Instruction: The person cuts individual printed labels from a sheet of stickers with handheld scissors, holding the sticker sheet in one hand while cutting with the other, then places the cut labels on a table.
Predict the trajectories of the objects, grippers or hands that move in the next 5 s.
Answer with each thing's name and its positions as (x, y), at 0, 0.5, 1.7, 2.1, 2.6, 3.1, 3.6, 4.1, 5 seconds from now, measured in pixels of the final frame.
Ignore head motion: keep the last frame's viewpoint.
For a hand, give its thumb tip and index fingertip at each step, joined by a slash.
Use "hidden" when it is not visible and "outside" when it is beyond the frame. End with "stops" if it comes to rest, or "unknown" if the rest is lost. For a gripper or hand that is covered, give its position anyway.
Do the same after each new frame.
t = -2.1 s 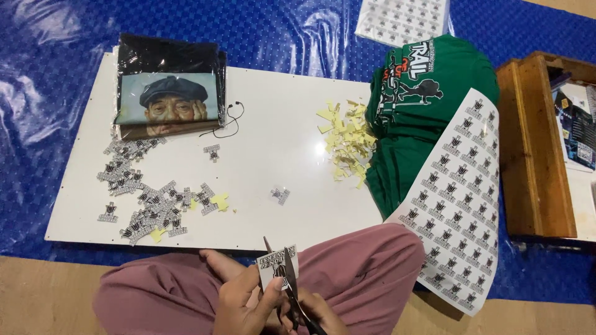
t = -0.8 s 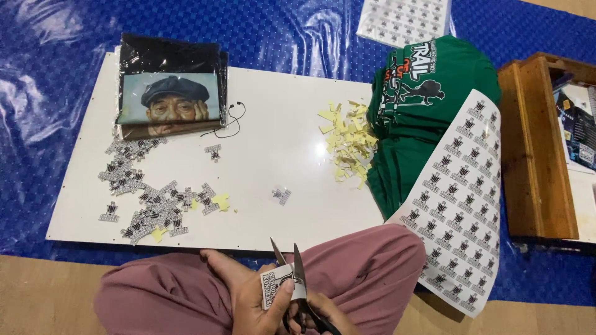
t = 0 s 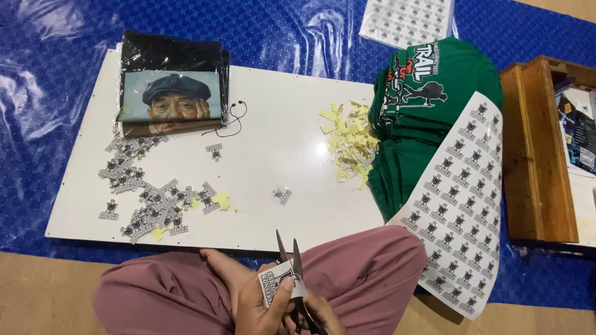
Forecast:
small printed label: (281, 283) (280, 282) (272, 263) (271, 265) (274, 273) (271, 274) (271, 278) (273, 280) (273, 283)
left hand: (288, 281)/(284, 259) (288, 280)/(292, 283) (273, 268)/(265, 273) (274, 270)/(273, 254) (278, 275)/(279, 274) (277, 278)/(282, 269) (277, 281)/(277, 286) (278, 283)/(279, 291) (278, 285)/(278, 292)
right hand: (301, 288)/(287, 311) (305, 299)/(282, 312) (295, 286)/(280, 302) (296, 295)/(284, 301) (295, 300)/(278, 300) (289, 283)/(276, 316) (294, 295)/(280, 314) (292, 289)/(279, 318) (298, 295)/(277, 308)

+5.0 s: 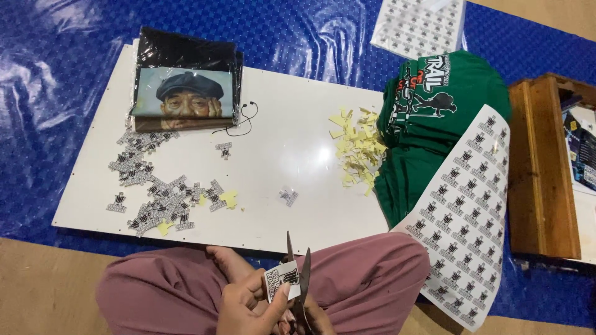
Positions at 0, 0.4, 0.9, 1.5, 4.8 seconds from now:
small printed label: (283, 282) (285, 281) (286, 282) (290, 287) (302, 293)
left hand: (288, 284)/(288, 292) (288, 284)/(280, 298) (291, 285)/(291, 291) (299, 275)/(295, 283) (299, 281)/(283, 301)

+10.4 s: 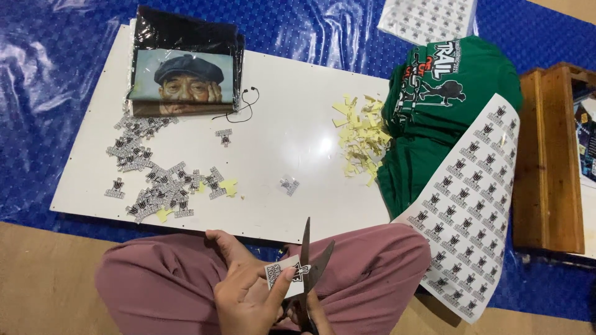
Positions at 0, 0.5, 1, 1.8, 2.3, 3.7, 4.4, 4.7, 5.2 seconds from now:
black-handled scissors: hidden (299, 294) (298, 296) (306, 294) (303, 294) (293, 272) (335, 219) (340, 209) (299, 254)
small printed label: (285, 276) (280, 276) (279, 277) (288, 281) (284, 275) (278, 241) (289, 234) (297, 217) (277, 212)
left hand: (290, 269)/(282, 270) (283, 267)/(271, 270) (282, 268)/(268, 268) (291, 273)/(285, 271) (284, 266)/(274, 271) (280, 236)/(270, 235) (295, 237)/(290, 226) (296, 224)/(287, 231) (272, 213)/(272, 216)

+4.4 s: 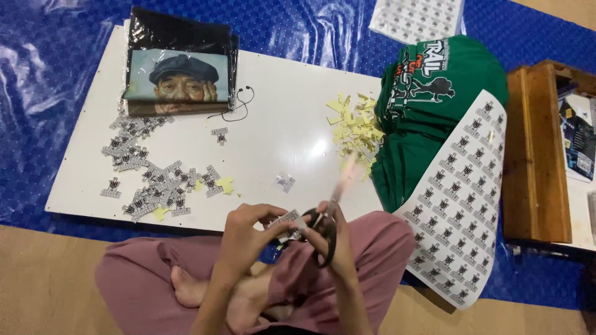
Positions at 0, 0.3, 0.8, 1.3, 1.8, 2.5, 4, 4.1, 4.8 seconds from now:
black-handled scissors: (331, 209) (336, 199) (296, 244) (298, 247) (300, 249) (298, 253) stops
small printed label: (286, 224) (294, 207) (274, 203) (286, 217) (288, 219) (286, 222) stops
left hand: (293, 226)/(287, 216) (293, 214)/(284, 222) (269, 204)/(270, 207) (283, 218)/(283, 219) (285, 222)/(281, 223) (284, 226)/(278, 225) (282, 231)/(269, 225) stops
right hand: (302, 229)/(316, 213) (304, 208)/(321, 204) (298, 274)/(282, 241) (313, 280)/(278, 246) (318, 288)/(280, 252) (316, 287)/(278, 242) (316, 291)/(286, 270) (317, 291)/(282, 269) (317, 286)/(279, 263)

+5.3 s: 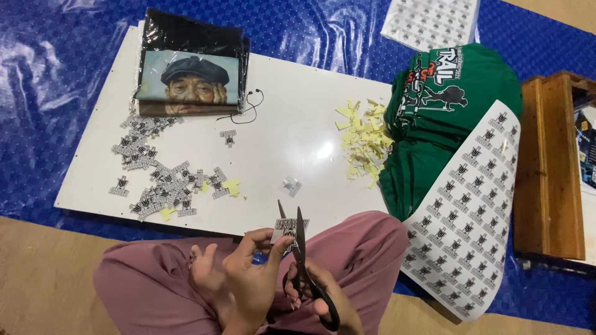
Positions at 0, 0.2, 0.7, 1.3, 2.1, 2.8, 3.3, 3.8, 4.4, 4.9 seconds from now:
left hand: (288, 240)/(274, 235) (287, 239)/(273, 235) (287, 237)/(275, 237) (287, 237)/(276, 239) (287, 237)/(275, 239) (284, 240)/(283, 253) (285, 243)/(282, 258) stops
right hand: (322, 301)/(282, 269) (322, 307)/(288, 280) (312, 297)/(279, 275) (311, 297)/(284, 282) (308, 296)/(284, 279) (320, 310)/(277, 267) (317, 306)/(283, 256) (316, 311)/(282, 276) (323, 312)/(279, 267) (320, 312)/(282, 261)

